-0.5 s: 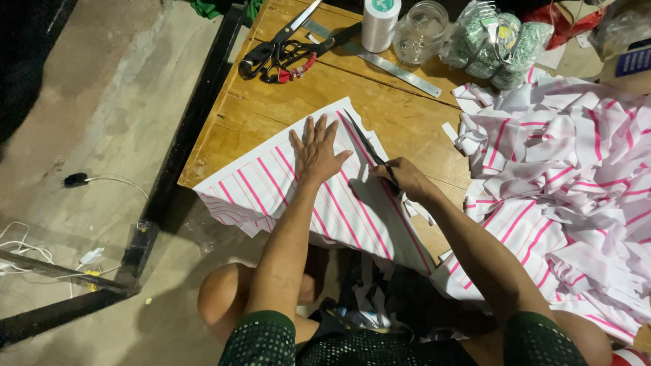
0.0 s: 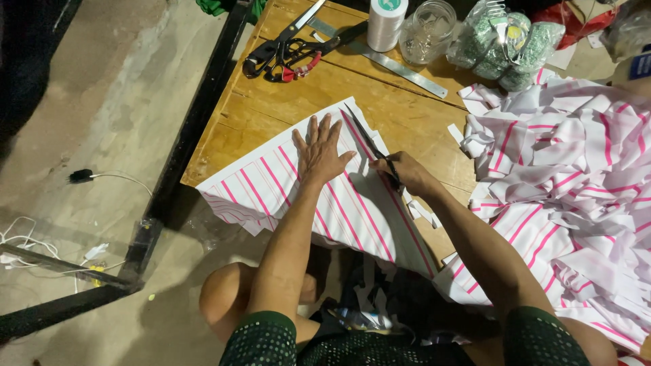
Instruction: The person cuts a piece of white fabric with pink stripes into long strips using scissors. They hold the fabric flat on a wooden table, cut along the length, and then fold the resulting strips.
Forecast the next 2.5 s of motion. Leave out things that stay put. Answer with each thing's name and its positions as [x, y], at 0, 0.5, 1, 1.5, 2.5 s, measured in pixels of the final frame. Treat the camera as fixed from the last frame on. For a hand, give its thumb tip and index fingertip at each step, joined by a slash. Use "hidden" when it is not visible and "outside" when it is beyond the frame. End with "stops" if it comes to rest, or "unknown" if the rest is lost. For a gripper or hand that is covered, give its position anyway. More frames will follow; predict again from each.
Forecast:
black tailor scissors: [375, 150] [373, 146] [372, 142] [426, 143] [432, 152]
right hand: [369, 165]/[381, 177] [368, 159]/[380, 172] [367, 155]/[380, 166] [434, 168]/[437, 164] [379, 157]/[380, 133]

